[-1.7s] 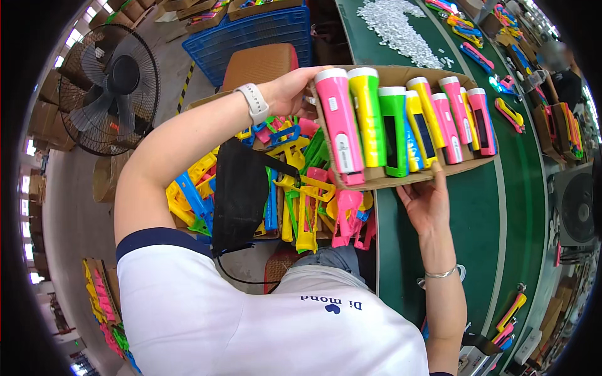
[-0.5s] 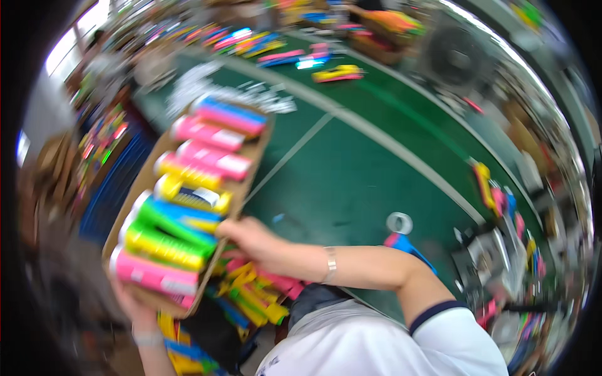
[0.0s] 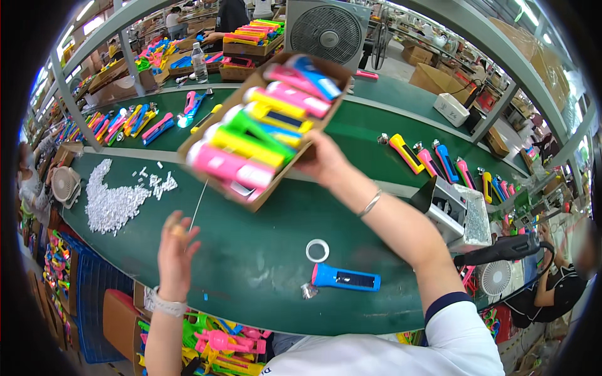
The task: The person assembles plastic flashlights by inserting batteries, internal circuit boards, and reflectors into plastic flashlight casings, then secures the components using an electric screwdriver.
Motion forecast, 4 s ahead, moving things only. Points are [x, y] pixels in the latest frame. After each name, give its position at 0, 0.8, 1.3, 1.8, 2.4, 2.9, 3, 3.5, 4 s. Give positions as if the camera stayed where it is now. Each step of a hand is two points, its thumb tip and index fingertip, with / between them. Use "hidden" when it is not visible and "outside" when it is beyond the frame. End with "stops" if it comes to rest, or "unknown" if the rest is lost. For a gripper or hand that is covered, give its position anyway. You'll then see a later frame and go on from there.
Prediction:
cardboard box of flashlights: [268, 127] [379, 94] hidden hidden hidden hidden hidden hidden hidden
blue flashlight with pink back: [345, 278] [345, 278] [345, 278] [319, 280] [337, 302] [333, 316] [333, 325] [333, 334] [327, 285]
left hand: [173, 233]/[177, 217] [215, 155]/[212, 143] [290, 236]/[297, 226] [318, 282]/[323, 269] [337, 305]/[324, 280] [329, 338]/[320, 323] [328, 346]/[320, 332] [333, 349]/[321, 337] [309, 279]/[304, 253]
right hand: [302, 136]/[292, 132] [396, 96]/[399, 101] [342, 183]/[339, 162] [329, 305]/[337, 281] [337, 296]/[339, 285] [343, 333]/[348, 320] [346, 340]/[348, 328] [351, 347]/[356, 340] [338, 312]/[342, 278]

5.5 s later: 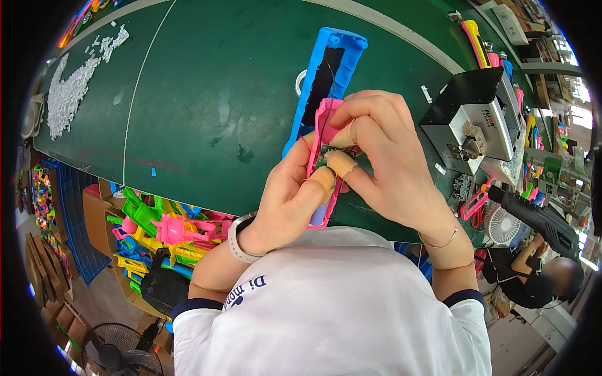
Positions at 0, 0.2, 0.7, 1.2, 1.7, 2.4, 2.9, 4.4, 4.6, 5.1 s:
blue flashlight with pink back: [325, 162] [328, 163] [328, 165] [326, 165] [323, 166] [326, 164] [316, 166] [312, 119] [310, 123] [308, 122]
left hand: [323, 174]/[333, 130] [323, 173]/[336, 132] [320, 166]/[338, 136] [320, 166]/[336, 137] [317, 166]/[335, 141] [322, 165]/[335, 136] [316, 169]/[331, 141] [296, 120]/[309, 104] [288, 117]/[310, 103] [234, 112]/[302, 90]
right hand: [343, 154]/[346, 146] [355, 153]/[362, 131] [382, 131]/[380, 119] [354, 160]/[363, 111] [343, 162]/[341, 125] [371, 124]/[375, 79] [313, 126]/[307, 93] [350, 150]/[350, 119] [343, 161]/[349, 125] [333, 163]/[344, 121]

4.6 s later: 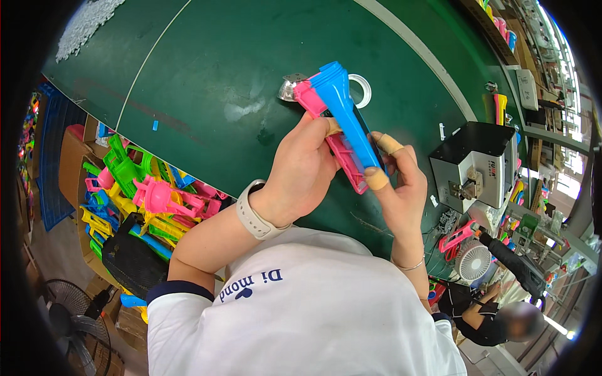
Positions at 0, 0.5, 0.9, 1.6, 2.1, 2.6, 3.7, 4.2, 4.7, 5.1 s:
blue flashlight with pink back: [342, 125] [344, 124] [347, 125] [320, 138] [294, 145] [295, 106] [264, 96] [174, 92] [153, 88] [151, 90]
left hand: [328, 112]/[349, 106] [278, 87]/[348, 91] [285, 90]/[350, 93] [328, 139]/[348, 92] [289, 157]/[316, 125] [288, 95]/[310, 88] [260, 74]/[278, 71] [160, 79]/[186, 67] [143, 75]/[162, 65] [141, 78]/[157, 68]
right hand: [362, 171]/[375, 138] [351, 170]/[375, 134] [353, 171]/[379, 137] [358, 186]/[387, 141] [312, 212]/[336, 173] [336, 144]/[323, 144] [406, 113]/[416, 97] outside outside [126, 8]/[128, 6]

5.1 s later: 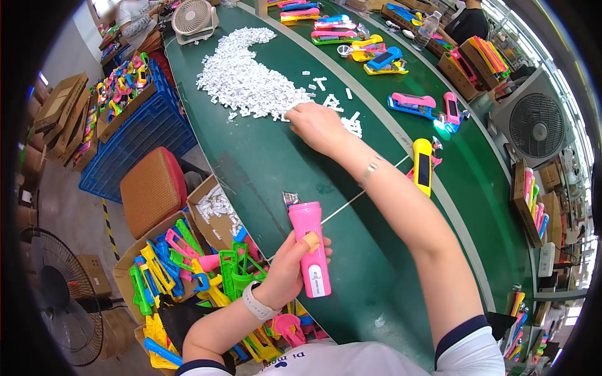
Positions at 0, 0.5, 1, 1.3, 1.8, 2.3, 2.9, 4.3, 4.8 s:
blue flashlight with pink back: [310, 249] [315, 258] [395, 310] [403, 336] [426, 329] [473, 301] hidden [465, 297] [465, 297]
yellow flashlight with pink back: [422, 166] [422, 166] [422, 166] [422, 166] [422, 166] [427, 174] [404, 181] stops
pink flashlight with blue back: [412, 104] [412, 104] [412, 104] [412, 104] [412, 104] [412, 104] [421, 118] [392, 184] [377, 236]
lit pink flashlight with blue back: [451, 110] [451, 110] [451, 110] [451, 110] [451, 110] [451, 110] [453, 122] hidden [369, 166]
small white switch button: hidden hidden [392, 297] [396, 314] [406, 317] hidden hidden hidden hidden
left hand: [309, 237]/[317, 229] [317, 246]/[320, 229] [383, 304]/[389, 262] [391, 321]/[397, 283] [402, 319]/[412, 286] [435, 209]/[433, 183] [417, 139]/[416, 118] [362, 179]/[383, 182] [353, 210]/[376, 208]
right hand: [295, 126]/[296, 124] [334, 155]/[331, 148] [399, 300]/[402, 290] [399, 318]/[402, 311] [411, 318]/[423, 286] [466, 279]/[476, 271] [449, 129]/[464, 126] [399, 221]/[402, 187] [396, 251]/[415, 225]

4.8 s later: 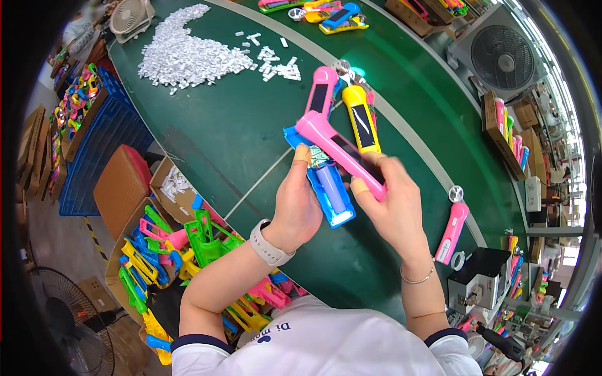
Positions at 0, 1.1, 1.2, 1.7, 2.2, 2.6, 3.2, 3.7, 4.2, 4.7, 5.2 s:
pink flashlight with blue back: [331, 169] [350, 208] [354, 205] [354, 198] [354, 203] [344, 203] [338, 204] [304, 230] [291, 241] [261, 228] [248, 213]
left hand: [300, 146]/[327, 141] [329, 188]/[360, 184] [330, 191]/[358, 183] [341, 190]/[353, 177] [341, 194]/[351, 174] [297, 185]/[340, 174] [294, 187]/[335, 173] [300, 247]/[317, 185] [277, 259]/[301, 222] [264, 237]/[285, 211] [219, 189]/[257, 174]
right hand: [357, 183]/[374, 153] [366, 219]/[372, 185] [368, 219]/[380, 188] [379, 211]/[377, 192] [374, 228]/[377, 198] [349, 234]/[362, 193] [342, 236]/[358, 195] [332, 274]/[353, 227] [305, 287]/[324, 259] [290, 270]/[298, 250] [274, 233]/[279, 219]

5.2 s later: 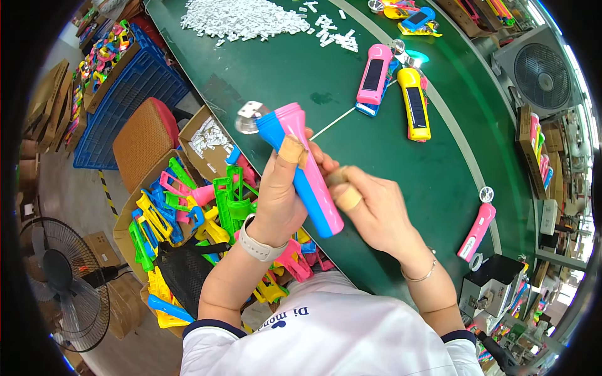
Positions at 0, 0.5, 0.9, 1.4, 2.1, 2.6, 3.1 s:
pink flashlight with blue back: [300, 170] [252, 145] [259, 156] [314, 157] [364, 175] [421, 179] [454, 142]
small white switch button: hidden hidden hidden [338, 136] [369, 179] hidden hidden
left hand: [272, 140]/[312, 132] [236, 124]/[256, 114] [243, 140]/[272, 121] [321, 164]/[321, 129] [363, 189]/[357, 149] [433, 178]/[427, 165] [443, 178]/[450, 159]
right hand: [323, 197]/[324, 184] [292, 92]/[301, 94] [267, 46]/[269, 48] [348, 133]/[345, 126] [369, 181]/[386, 165] [450, 119]/[455, 128] [394, 97]/[419, 71]

